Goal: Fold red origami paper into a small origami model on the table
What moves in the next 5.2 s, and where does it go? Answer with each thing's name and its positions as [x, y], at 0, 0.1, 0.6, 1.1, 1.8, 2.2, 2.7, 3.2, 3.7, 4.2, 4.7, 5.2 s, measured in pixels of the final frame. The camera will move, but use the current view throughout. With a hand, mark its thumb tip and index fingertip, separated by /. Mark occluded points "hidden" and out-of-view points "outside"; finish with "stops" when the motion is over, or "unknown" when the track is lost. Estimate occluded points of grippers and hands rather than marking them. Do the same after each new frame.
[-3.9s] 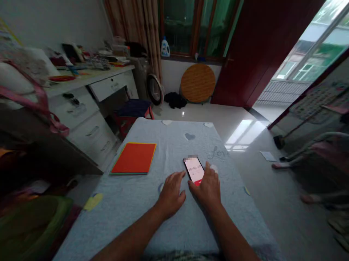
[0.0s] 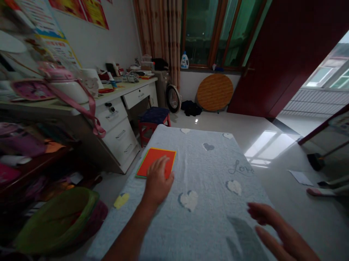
red origami sheet: [155, 160] [155, 160] [158, 163] [157, 164] [157, 164] [158, 163] [157, 161] [157, 162] [158, 162] [160, 160] [196, 173] [203, 182]
left hand: [171, 173]/[169, 160] [158, 173]/[151, 157] [155, 177]/[145, 156] [153, 179]/[145, 159] [154, 178]/[146, 158] [160, 181]/[159, 168] [162, 177]/[162, 169] [162, 177]/[163, 170] [161, 177]/[160, 168] [158, 174]/[152, 162] [164, 179]/[158, 160] [170, 173]/[169, 160]
right hand: [241, 221]/[234, 203] [216, 203]/[209, 191] [168, 164]/[172, 154] [169, 164]/[175, 150] [167, 160]/[168, 148] [167, 183]/[167, 164] [172, 169]/[171, 160] [171, 155]/[171, 146] [169, 153]/[168, 148] [173, 152]/[173, 154] [204, 159]/[204, 159] [213, 167]/[214, 160]

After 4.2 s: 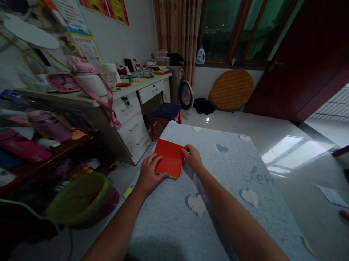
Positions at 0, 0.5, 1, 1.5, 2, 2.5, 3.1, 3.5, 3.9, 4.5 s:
red origami sheet: [169, 157] [206, 176] [213, 186] [212, 185] [212, 185] [213, 184] [212, 183] [212, 189] [206, 197] [204, 196]
left hand: [167, 172]/[162, 158] [173, 177]/[167, 157] [178, 171]/[178, 158] [184, 160]/[181, 146] [183, 153]/[183, 151] [206, 203]/[210, 183] [198, 191]/[202, 194] [200, 199]/[199, 205] [194, 206]/[198, 206] [192, 205]/[197, 203]
right hand: [183, 150]/[183, 153] [216, 161]/[216, 162] [225, 171]/[227, 163] [225, 172]/[226, 164] [225, 172]/[225, 164] [226, 171]/[227, 163] [238, 192]/[227, 173] [237, 210]/[224, 199] [224, 217]/[218, 218] [220, 211]/[218, 217]

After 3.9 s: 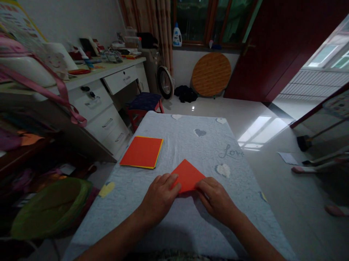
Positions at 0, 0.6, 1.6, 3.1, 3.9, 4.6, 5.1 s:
left hand: [174, 188]/[178, 188] [172, 188]/[177, 185] [175, 186]/[181, 178] [193, 201]/[192, 181] stops
right hand: [200, 191]/[195, 193] [197, 188]/[196, 193] [202, 179]/[199, 180] stops

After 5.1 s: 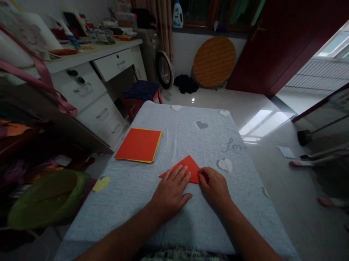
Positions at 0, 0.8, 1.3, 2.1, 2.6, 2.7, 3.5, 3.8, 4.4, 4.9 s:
red origami sheet: [188, 170] [188, 170] [187, 171] [188, 172] [189, 173] [195, 169] [191, 174] [193, 173] [192, 170] [192, 170]
left hand: [192, 196]/[191, 175] [184, 206]/[186, 177] [167, 200]/[168, 177] [168, 198]/[169, 180] [164, 194]/[160, 178] [168, 187]/[167, 172] [186, 173]/[189, 161] [187, 171]/[191, 162] [183, 171]/[187, 157] [182, 171]/[186, 161]
right hand: [202, 175]/[198, 176] [195, 192]/[187, 181] [172, 201]/[174, 179] [210, 203]/[207, 186] [219, 196]/[215, 188] [212, 184]/[210, 175] [206, 175]/[205, 176] [206, 173]/[205, 176] [204, 173]/[201, 165] [205, 173]/[203, 164]

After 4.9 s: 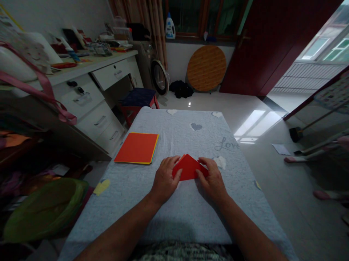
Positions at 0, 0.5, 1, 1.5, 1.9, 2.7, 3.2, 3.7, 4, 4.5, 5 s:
red origami sheet: [188, 168] [187, 168] [187, 167] [189, 161] [184, 164] [188, 165] [189, 161] [188, 159] [189, 160] [190, 163] [190, 163]
left hand: [179, 169]/[181, 159] [183, 177]/[187, 168] [186, 181]/[188, 171] [180, 167]/[182, 167] [188, 170]/[188, 169] [168, 158]/[166, 163] [172, 163]/[174, 159] [173, 165]/[174, 158] [178, 175]/[181, 171] [174, 180]/[171, 172] [177, 175]/[174, 165]
right hand: [200, 170]/[198, 162] [195, 173]/[189, 169] [197, 178]/[189, 168] [207, 167]/[214, 152] [194, 169]/[193, 168] [197, 166]/[197, 169] [203, 166]/[200, 158] [189, 178]/[186, 170] [183, 184]/[181, 172] [208, 187]/[205, 176] [209, 172]/[209, 168]

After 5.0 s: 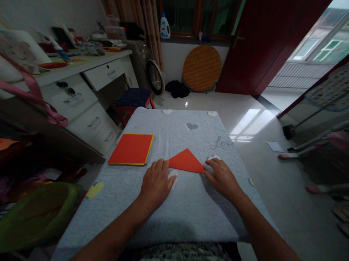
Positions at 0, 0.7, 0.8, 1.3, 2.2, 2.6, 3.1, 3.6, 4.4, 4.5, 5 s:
red origami sheet: [186, 162] [184, 160] [183, 158] [182, 167] [179, 166] [178, 167] [177, 167] stops
left hand: [173, 175]/[169, 165] [176, 169]/[176, 155] [176, 170]/[178, 165] [168, 172]/[172, 168] [172, 182]/[178, 177] [171, 174]/[174, 165] [166, 173]/[173, 165] [180, 178]/[183, 167] [189, 190]/[184, 166] [190, 190]/[184, 166] [189, 186]/[183, 164]
right hand: [205, 171]/[204, 167] [197, 170]/[194, 172] [194, 173]/[191, 173] [191, 176]/[187, 174] [191, 177]/[185, 176] [191, 170]/[189, 170] [191, 167]/[185, 165] stops

